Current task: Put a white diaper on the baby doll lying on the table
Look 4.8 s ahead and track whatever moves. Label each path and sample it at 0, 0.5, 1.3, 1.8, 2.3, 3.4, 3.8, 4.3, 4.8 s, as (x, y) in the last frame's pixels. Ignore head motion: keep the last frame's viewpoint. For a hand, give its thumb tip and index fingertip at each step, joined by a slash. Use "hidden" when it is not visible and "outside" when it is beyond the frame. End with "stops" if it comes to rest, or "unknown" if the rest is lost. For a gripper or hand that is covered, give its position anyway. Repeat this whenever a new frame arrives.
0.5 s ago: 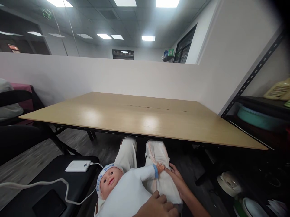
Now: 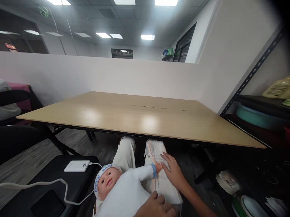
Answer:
baby doll in white outfit: (137, 206) (137, 206) (137, 206) (130, 172) (141, 126) (152, 117) (150, 110) (149, 105) (150, 105)
white diaper with orange print: (161, 170) (162, 168) (161, 168) (157, 156) hidden hidden hidden hidden hidden
left hand: outside outside outside (139, 199)/(148, 178) (121, 154)/(119, 143) (135, 124)/(132, 121) (137, 113)/(135, 111) (138, 106)/(136, 105) (137, 105)/(136, 104)
right hand: (163, 162)/(161, 155) (156, 155)/(156, 146) (159, 151)/(166, 146) (137, 180)/(135, 174) (154, 140)/(151, 134) (170, 127)/(170, 127) (164, 115)/(165, 116) (162, 109)/(162, 109) (162, 107)/(162, 106)

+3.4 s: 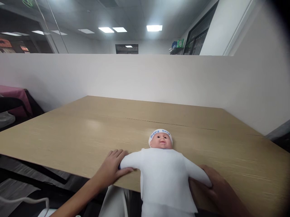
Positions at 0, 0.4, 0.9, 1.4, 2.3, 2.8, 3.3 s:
baby doll in white outfit: (166, 190) (161, 150) (158, 129) stops
left hand: (133, 169)/(130, 157) (138, 139)/(135, 134) (141, 123)/(138, 120) (140, 121)/(138, 118) (130, 118)/(130, 120) stops
right hand: (196, 177)/(194, 173) (181, 144)/(182, 144) (175, 128)/(176, 128) (175, 125)/(175, 123) (188, 129)/(187, 128) stops

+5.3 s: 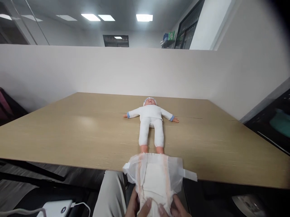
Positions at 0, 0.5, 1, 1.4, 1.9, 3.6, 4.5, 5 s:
baby doll in white outfit: (151, 119) (151, 119) (151, 119) (151, 119) (151, 119) (147, 111) (149, 119) (149, 117)
white diaper with orange print: hidden (153, 180) (149, 179) (149, 177) (152, 176) (148, 137) (150, 137) (149, 135)

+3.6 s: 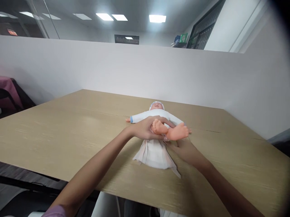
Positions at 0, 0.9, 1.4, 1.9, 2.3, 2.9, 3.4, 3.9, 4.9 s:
baby doll in white outfit: (157, 121) (157, 129) (158, 127) stops
white diaper with orange print: (155, 152) (156, 152) (155, 149) (158, 130) (157, 130) (157, 134) (156, 135) (156, 138) (156, 137)
left hand: (168, 141)/(177, 129) (131, 156)/(146, 152) (145, 158)/(147, 154) (154, 117)/(153, 119) (153, 118)/(153, 121) (148, 118)/(150, 121) (148, 120)/(147, 117) (173, 131)/(170, 126) (170, 134)/(168, 122)
right hand: (167, 138)/(164, 130) (180, 159)/(168, 157) (170, 160)/(164, 155) (168, 122)/(166, 125) (165, 121)/(162, 122) (173, 128)/(173, 122) (176, 135)/(176, 135) (175, 137)/(180, 142) (168, 128)/(166, 128)

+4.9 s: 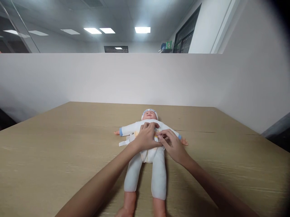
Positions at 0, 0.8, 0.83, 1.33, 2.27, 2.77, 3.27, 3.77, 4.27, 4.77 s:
left hand: (163, 143)/(160, 130) (137, 134)/(136, 134) (137, 134)/(136, 134) (131, 133)/(130, 134) (130, 133)/(129, 135) (128, 139)/(124, 140) unknown
right hand: (160, 137)/(158, 136) (162, 133)/(162, 131) (162, 133)/(162, 131) (165, 134)/(164, 132) (164, 134)/(165, 133) (172, 131)/(172, 129) (141, 136)/(140, 135) (139, 137)/(139, 128) (143, 131)/(140, 127) (150, 132)/(144, 126)

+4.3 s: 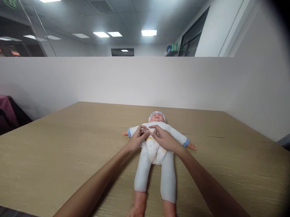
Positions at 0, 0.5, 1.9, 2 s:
left hand: (151, 131)/(149, 132) (150, 136)/(148, 135) (153, 159)/(148, 161) (152, 158)/(148, 158)
right hand: (152, 133)/(149, 129) (159, 134)/(153, 129) (160, 169)/(160, 162) (161, 167)/(161, 162)

